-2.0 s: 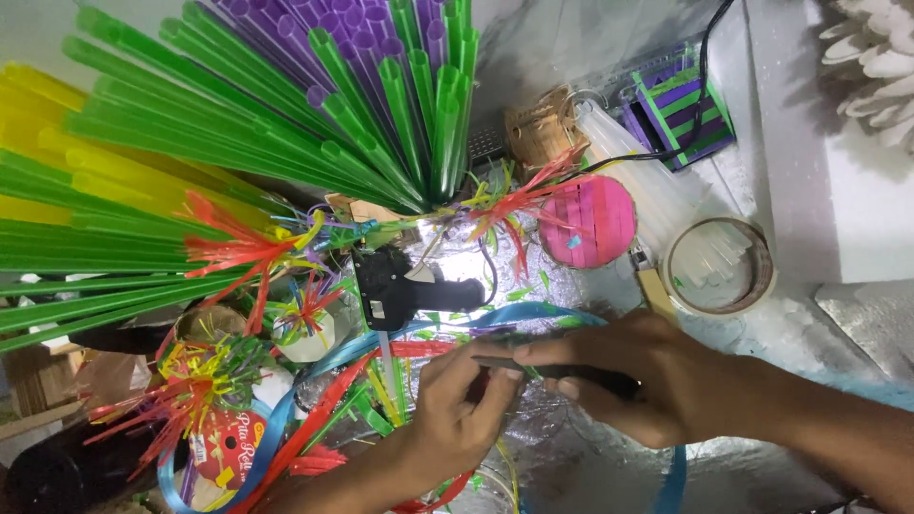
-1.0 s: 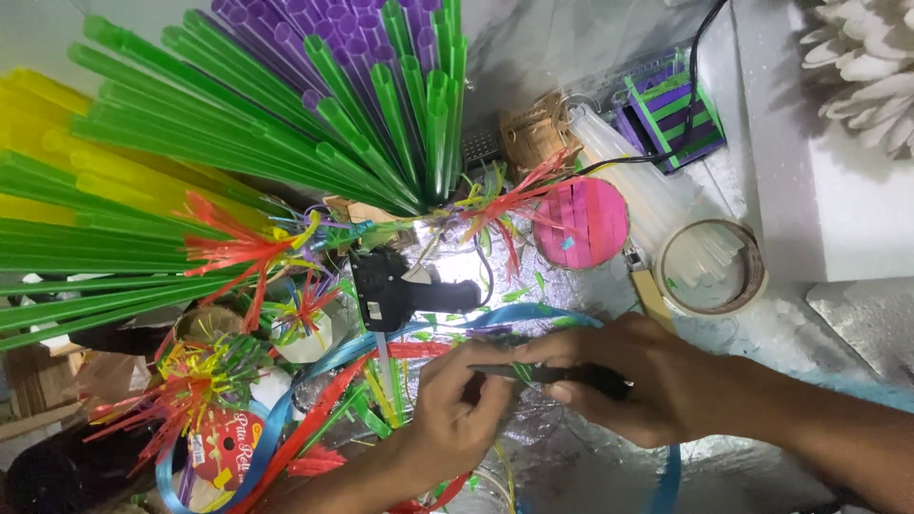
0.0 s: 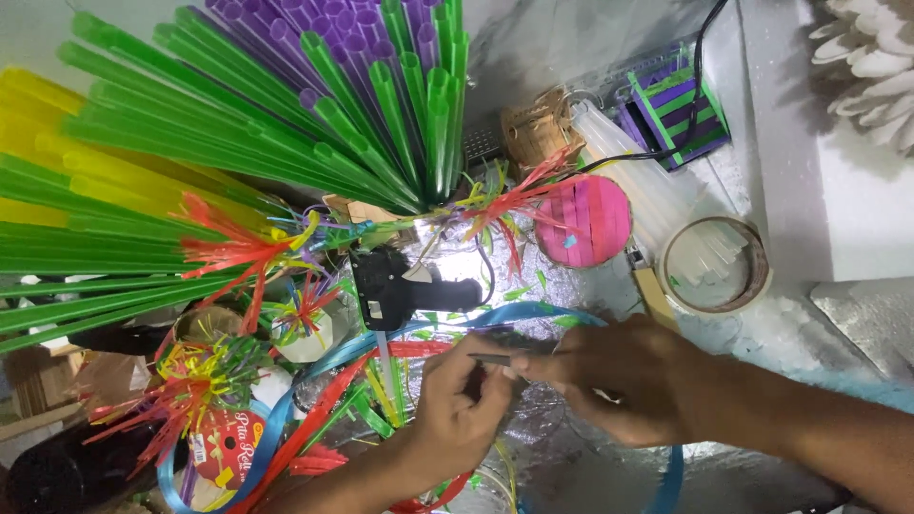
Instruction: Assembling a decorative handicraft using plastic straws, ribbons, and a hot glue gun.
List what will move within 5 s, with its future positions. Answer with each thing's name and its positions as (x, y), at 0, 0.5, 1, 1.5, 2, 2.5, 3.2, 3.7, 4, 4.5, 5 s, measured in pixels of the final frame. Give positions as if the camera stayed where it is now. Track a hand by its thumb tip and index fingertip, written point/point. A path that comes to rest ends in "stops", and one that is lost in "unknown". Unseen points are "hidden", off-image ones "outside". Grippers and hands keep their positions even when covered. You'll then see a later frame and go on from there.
black scissors: (543, 367) (551, 351) (575, 369) (569, 383) (559, 373) (548, 376) (581, 362) (593, 360) (564, 398) (551, 409) (548, 409)
two-headed red straw flower stem: (388, 226) (388, 226) (388, 226) (388, 226) (388, 226) (388, 226) (388, 226) (388, 226) (391, 223) (388, 223) (371, 334)
small fringed green straw piece: (511, 366) (502, 359) (492, 352) (503, 360) (521, 374) (522, 374) (523, 375) (531, 380) hidden hidden hidden
left hand: (512, 364)/(521, 371) (503, 358)/(497, 381) (486, 352)/(499, 348) (497, 356)/(511, 341) (506, 365)/(519, 346) (497, 374)/(485, 394) (514, 365)/(502, 377) (520, 369)/(523, 352) (429, 257)/(415, 264) (402, 238)/(401, 225) (342, 332)/(362, 317)
right hand: (572, 387)/(524, 363) (556, 382)/(513, 342) (560, 380)/(529, 317) (563, 391)/(516, 345) (560, 382)/(520, 350) (559, 367)/(510, 367) (541, 401)/(531, 346) (557, 364)/(558, 352) (549, 401)/(539, 401) (541, 406)/(538, 402) (524, 414)/(523, 403)

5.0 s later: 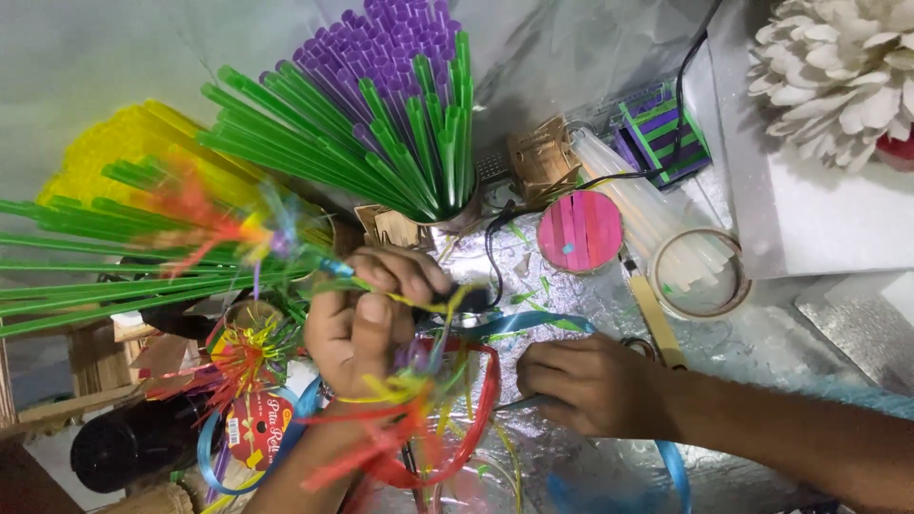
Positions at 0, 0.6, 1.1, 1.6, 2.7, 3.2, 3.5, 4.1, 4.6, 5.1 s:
black scissors: (550, 398) (577, 388) (605, 376) stops
two-headed red straw flower stem: (400, 298) (495, 347) (531, 366) (564, 350) (560, 359) (528, 366) (537, 375) (553, 352) (555, 333) (522, 305)
left hand: (377, 300)/(391, 294) (493, 347)/(494, 340) (520, 358)/(519, 348) (547, 359)/(547, 345) (554, 369)/(552, 361) (523, 374)/(519, 345) (523, 380)/(524, 386) (534, 369)/(531, 349) (546, 363)/(538, 335) (504, 336)/(512, 307)
right hand: (529, 403)/(527, 392) (544, 416)/(531, 375) (570, 326)/(561, 308) (563, 343)/(560, 332) (570, 352)/(581, 346) (552, 328)/(558, 322) (562, 327)/(544, 308) (554, 384)/(568, 328) (567, 337)/(561, 326) (572, 313)/(562, 297)

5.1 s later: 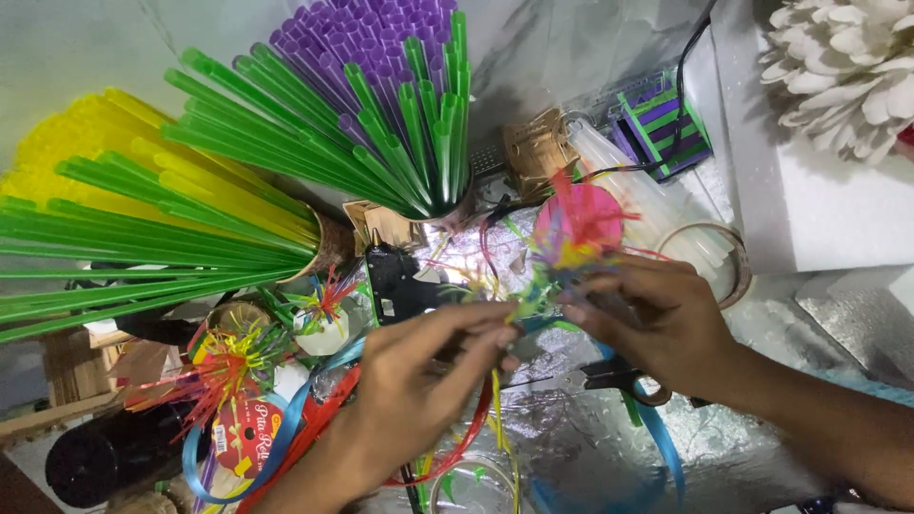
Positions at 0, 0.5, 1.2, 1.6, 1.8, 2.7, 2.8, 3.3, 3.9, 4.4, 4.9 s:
two-headed red straw flower stem: (521, 307) (480, 305) (483, 306) (466, 306) (464, 303) (461, 305) (462, 306) (419, 327) (342, 368) (344, 374) (485, 303)
black hot glue gun: (397, 287) (397, 287) (397, 287) (397, 287) (397, 287) (397, 287) (397, 287) (408, 304) (416, 316) (555, 336) (619, 375)
left hand: (503, 340)/(511, 310) (476, 337)/(477, 312) (470, 332)/(473, 305) (459, 332)/(465, 304) (457, 332)/(457, 303) (451, 336)/(454, 304) (452, 338)/(448, 310) (428, 356)/(425, 329) (374, 388)/(337, 429) (380, 397)/(367, 391) (478, 336)/(475, 295)
right hand: (571, 314)/(561, 296) (544, 330)/(527, 318) (548, 336)/(520, 338) (550, 339)/(513, 333) (551, 334)/(517, 326) (562, 326)/(513, 293) (558, 318)/(516, 296) (483, 361)/(476, 335) (430, 332)/(424, 303) (547, 349)/(563, 282) (606, 370)/(586, 320)

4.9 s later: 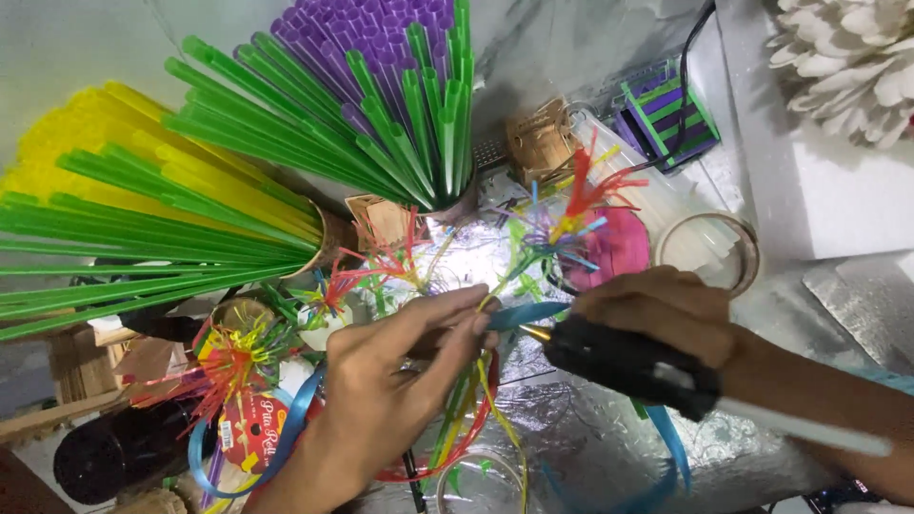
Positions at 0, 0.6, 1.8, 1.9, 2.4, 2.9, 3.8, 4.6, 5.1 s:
two-headed red straw flower stem: (490, 297) (504, 297) (511, 299) (511, 300) (510, 299) (512, 301) (409, 327) (437, 323) (442, 319)
black hot glue gun: (628, 366) (603, 354) (611, 345) (607, 351) (614, 343) (602, 351) hidden (397, 271) (397, 271)
left hand: (483, 330)/(480, 289) (498, 329)/(497, 298) (499, 333)/(495, 310) (499, 334)/(495, 310) (498, 334)/(494, 309) (500, 335)/(496, 309) (390, 352)/(369, 333) (420, 352)/(415, 328) (428, 342)/(421, 325)
right hand: (612, 363)/(591, 314) (582, 331)/(582, 308) (589, 321)/(595, 324) (587, 325)/(589, 325) (585, 328)/(593, 318) (584, 340)/(583, 324) (213, 363)/(177, 319) (565, 256)/(523, 264) (565, 264)/(546, 270)

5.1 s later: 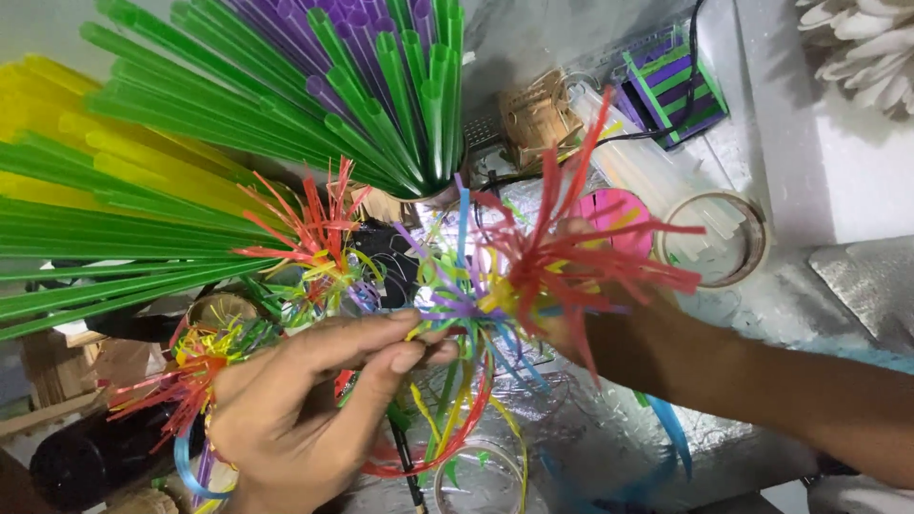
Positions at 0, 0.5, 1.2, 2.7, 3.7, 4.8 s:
two-headed red straw flower stem: (431, 317) (430, 314) (431, 308) (490, 280) stops
left hand: (416, 343)/(408, 324) (416, 341)/(407, 319) (420, 336)/(414, 305) (492, 310)/(486, 280) (488, 304)/(480, 271) (489, 305)/(483, 272)
right hand: (560, 245)/(541, 252) (578, 216)/(543, 240) (607, 221)/(540, 229) (530, 324)/(526, 271) (535, 323)/(542, 313) (541, 302)/(535, 288)

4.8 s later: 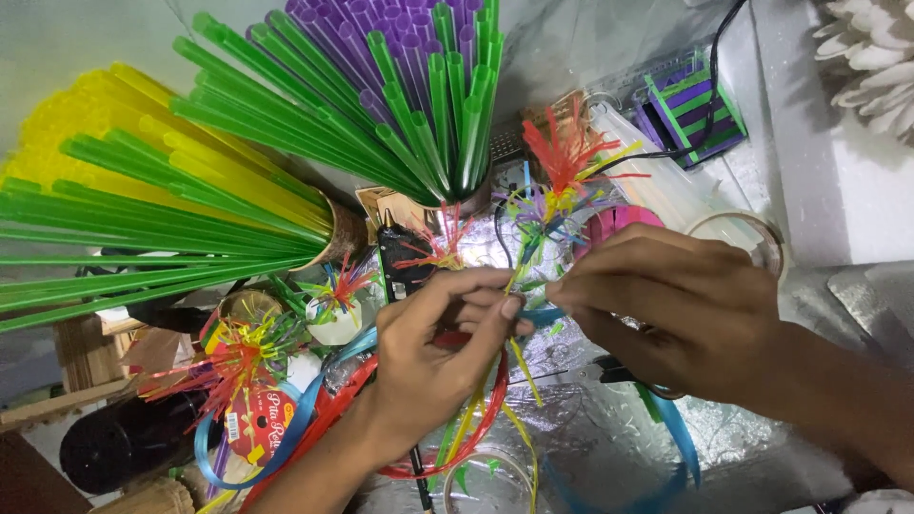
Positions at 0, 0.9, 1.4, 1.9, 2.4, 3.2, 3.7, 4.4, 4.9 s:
two-headed red straw flower stem: (514, 281) (535, 289) (534, 290) (530, 292) (525, 293) (535, 302) (524, 301) stops
left hand: (514, 308)/(510, 277) (532, 321)/(527, 285) (532, 318)/(532, 283) (525, 316)/(529, 298) (517, 311)/(517, 296) (518, 318)/(530, 301) (515, 328)/(520, 311) (518, 338)/(517, 317) (515, 331)/(516, 311)
right hand: (566, 305)/(560, 292) (565, 286)/(552, 283) (560, 288)/(554, 289) (558, 289)/(554, 296) (530, 306)/(555, 287) (562, 304)/(559, 289) (551, 308)/(555, 300) (558, 317)/(557, 308) (546, 309)/(545, 304)

